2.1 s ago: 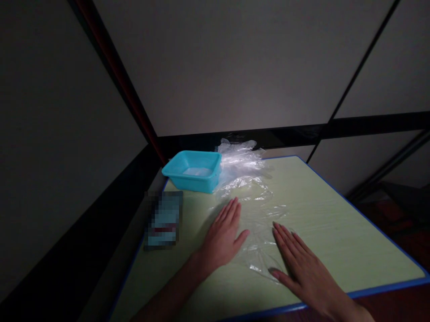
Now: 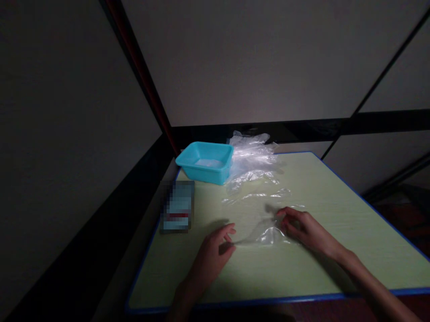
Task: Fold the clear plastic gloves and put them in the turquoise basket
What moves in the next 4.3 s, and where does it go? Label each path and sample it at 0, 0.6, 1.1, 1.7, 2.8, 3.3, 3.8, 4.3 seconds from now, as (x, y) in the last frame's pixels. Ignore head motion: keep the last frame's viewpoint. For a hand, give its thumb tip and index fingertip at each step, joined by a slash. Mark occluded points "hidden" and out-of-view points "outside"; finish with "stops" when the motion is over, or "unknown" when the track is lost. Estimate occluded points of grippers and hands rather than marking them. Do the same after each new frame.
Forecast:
clear plastic glove: (261, 221) (260, 221) (259, 219) (259, 219) (267, 227) (267, 227) (268, 228) (270, 230)
left hand: (230, 248)/(235, 227) (228, 242)/(234, 223) (286, 262)/(273, 228) (231, 259)/(229, 229) (252, 228)/(259, 216) (251, 217)/(260, 211) (254, 220)/(260, 199) (254, 220)/(261, 200)
right hand: (283, 223)/(277, 221) (282, 225)/(274, 211) (277, 246)/(267, 221) (277, 246)/(268, 220) (277, 190)/(277, 192) (276, 185)/(277, 189) (277, 197)/(275, 200) (282, 207)/(285, 210)

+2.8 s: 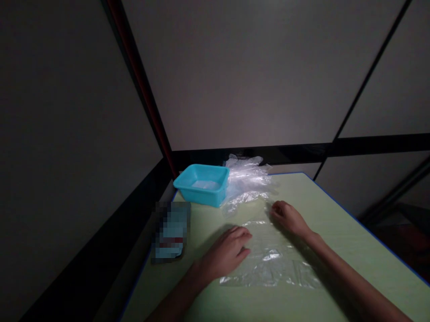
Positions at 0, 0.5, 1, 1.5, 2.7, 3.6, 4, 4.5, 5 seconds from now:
clear plastic glove: (265, 252) (264, 253) (265, 253) (267, 256) (269, 261) (272, 267) (271, 265) (272, 270) (272, 270)
left hand: (249, 254)/(256, 240) (247, 242)/(257, 234) (251, 245)/(256, 221) (251, 244)/(257, 223) (253, 252)/(263, 247) (264, 283)/(277, 270) (277, 313)/(290, 290) (245, 241)/(254, 232) (245, 243)/(255, 232)
right hand: (273, 212)/(273, 213) (271, 206)/(273, 211) (272, 220)/(271, 222) (278, 230)/(281, 233) (270, 228)/(268, 228) (266, 233)/(260, 224) (260, 245)/(249, 229) (268, 224)/(260, 220) (273, 211)/(272, 220)

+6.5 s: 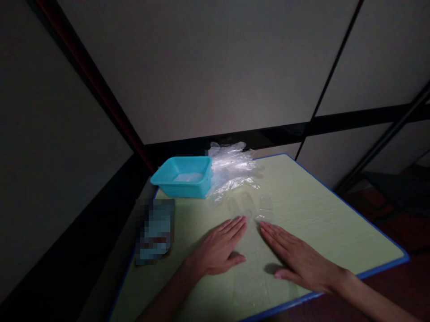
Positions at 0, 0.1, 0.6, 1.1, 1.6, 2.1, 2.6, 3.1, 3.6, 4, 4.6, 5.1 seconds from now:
clear plastic glove: (259, 251) (258, 251) (257, 250) (257, 251) (257, 250) (257, 250) (257, 247) (255, 222) (254, 210) (251, 212) stops
left hand: (243, 264)/(250, 227) (244, 260)/(249, 224) (253, 212)/(250, 195) (249, 229)/(248, 205) (237, 224)/(244, 211) (232, 207)/(251, 222) (234, 211)/(250, 222) (225, 210)/(250, 224) (240, 212)/(247, 215) (238, 209)/(245, 215) (237, 212)/(244, 217) (232, 208)/(229, 201)
right hand: (275, 280)/(261, 233) (273, 272)/(261, 228) (255, 217)/(254, 195) (261, 252)/(255, 215) (273, 276)/(257, 243) (303, 302)/(296, 303) unknown

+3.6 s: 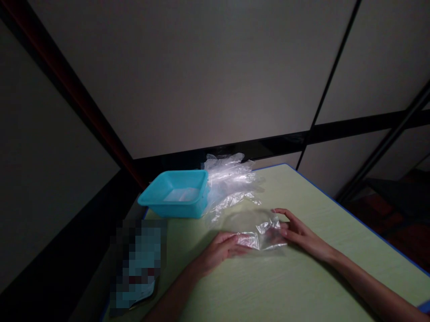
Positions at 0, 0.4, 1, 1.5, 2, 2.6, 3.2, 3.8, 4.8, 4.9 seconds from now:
clear plastic glove: (258, 233) (254, 234) (254, 238) (253, 237) (251, 232) (253, 232) (250, 232) (249, 235) (253, 235) (253, 235)
left hand: (242, 237)/(250, 238) (239, 232)/(248, 238) (239, 235)/(247, 241) (232, 231)/(229, 220) (232, 233)/(233, 219) (230, 233)/(231, 217) (232, 269)/(244, 248) (233, 287)/(241, 269) (229, 269)/(240, 265) (231, 270)/(240, 268)
right hand: (280, 230)/(273, 213) (277, 237)/(270, 210) (278, 240)/(270, 212) (274, 224)/(275, 208) (271, 225)/(267, 214) (276, 222)/(269, 212) (285, 227)/(269, 212) (284, 226)/(269, 214) (278, 231)/(274, 214) (277, 232)/(273, 214)

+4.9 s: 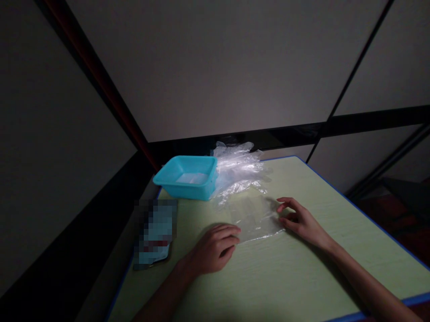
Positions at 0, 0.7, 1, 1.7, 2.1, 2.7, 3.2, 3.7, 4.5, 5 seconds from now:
clear plastic glove: (256, 219) (257, 221) (253, 221) (254, 221) (253, 221) (252, 220) (257, 219) (257, 242) (259, 245) (256, 242)
left hand: (234, 246)/(243, 246) (242, 230)/(249, 222) (257, 227)/(249, 206) (248, 239)/(247, 217) (245, 248)/(248, 235) (247, 246)/(247, 233) (235, 229)/(241, 232) (238, 204)/(236, 211) (231, 222)/(237, 218) (232, 233)/(238, 221)
right hand: (280, 218)/(277, 202) (275, 217)/(264, 206) (257, 222)/(252, 203) (275, 235)/(268, 226) (279, 234)/(282, 240) (284, 230)/(280, 232) (284, 220)/(280, 222) (293, 235)/(296, 243) (267, 233)/(255, 212) (260, 233)/(255, 209)

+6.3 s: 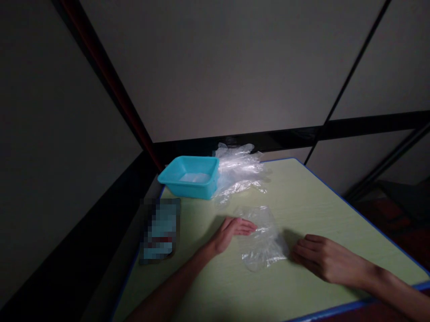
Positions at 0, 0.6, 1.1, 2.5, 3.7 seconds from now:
clear plastic glove: (260, 238) (259, 237) (257, 237) (254, 229) (254, 219)
left hand: (243, 215)/(255, 228) (244, 217)/(255, 229) (244, 218)/(255, 230) (232, 212)/(237, 222) (239, 222)/(232, 207)
right hand: (299, 259)/(301, 265) (296, 258)/(295, 262) (285, 244)/(273, 239) (272, 221)/(269, 220) (270, 210)/(268, 200)

